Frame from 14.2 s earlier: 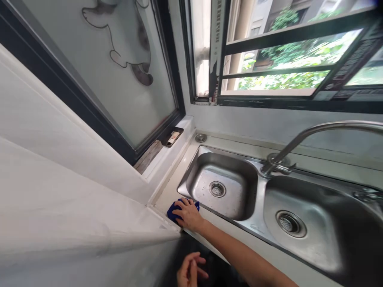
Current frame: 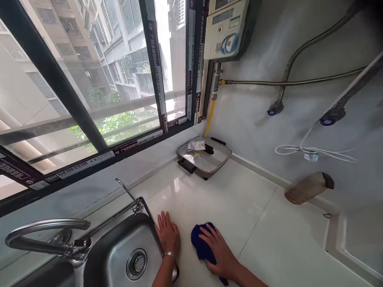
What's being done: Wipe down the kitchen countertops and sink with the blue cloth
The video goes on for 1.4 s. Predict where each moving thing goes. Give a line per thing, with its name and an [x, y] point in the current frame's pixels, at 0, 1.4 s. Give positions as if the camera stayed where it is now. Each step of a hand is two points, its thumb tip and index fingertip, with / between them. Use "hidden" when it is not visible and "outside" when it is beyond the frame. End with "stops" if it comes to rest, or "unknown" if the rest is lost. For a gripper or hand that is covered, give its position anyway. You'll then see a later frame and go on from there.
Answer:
blue cloth: [205, 244] [231, 169]
right hand: [211, 260]/[199, 237] [225, 170]/[233, 166]

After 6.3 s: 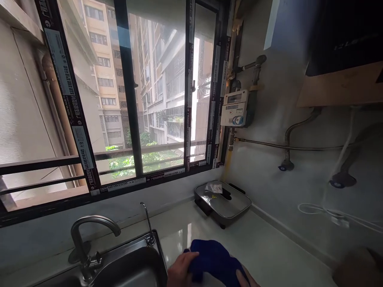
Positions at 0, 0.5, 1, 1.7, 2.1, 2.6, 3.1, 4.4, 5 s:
blue cloth: [214, 261] outside outside [211, 286] [211, 263] outside outside [195, 212] [182, 237]
left hand: [188, 278]/[198, 259] outside outside outside [196, 235]/[195, 235] outside outside [191, 214]/[192, 208] [176, 248]/[176, 237]

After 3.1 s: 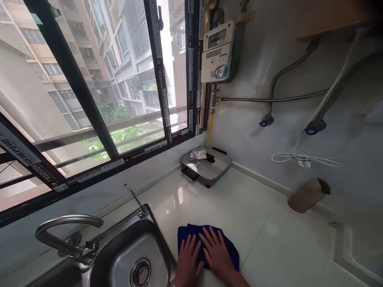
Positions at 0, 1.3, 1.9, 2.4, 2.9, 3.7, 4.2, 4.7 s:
blue cloth: [206, 246] [181, 180] [172, 205] [218, 252] outside [199, 213] [204, 194] [210, 247]
left hand: [199, 260]/[200, 239] [178, 183]/[178, 178] [168, 216]/[166, 207] [218, 277]/[213, 251] [176, 236]/[170, 225] [169, 217]/[161, 214] stops
right hand: [207, 247]/[200, 233] [181, 182]/[181, 175] [171, 209]/[166, 201] [219, 259]/[208, 242] outside/[275, 270] [189, 219]/[187, 206] [194, 194]/[196, 187] [210, 259]/[196, 242]

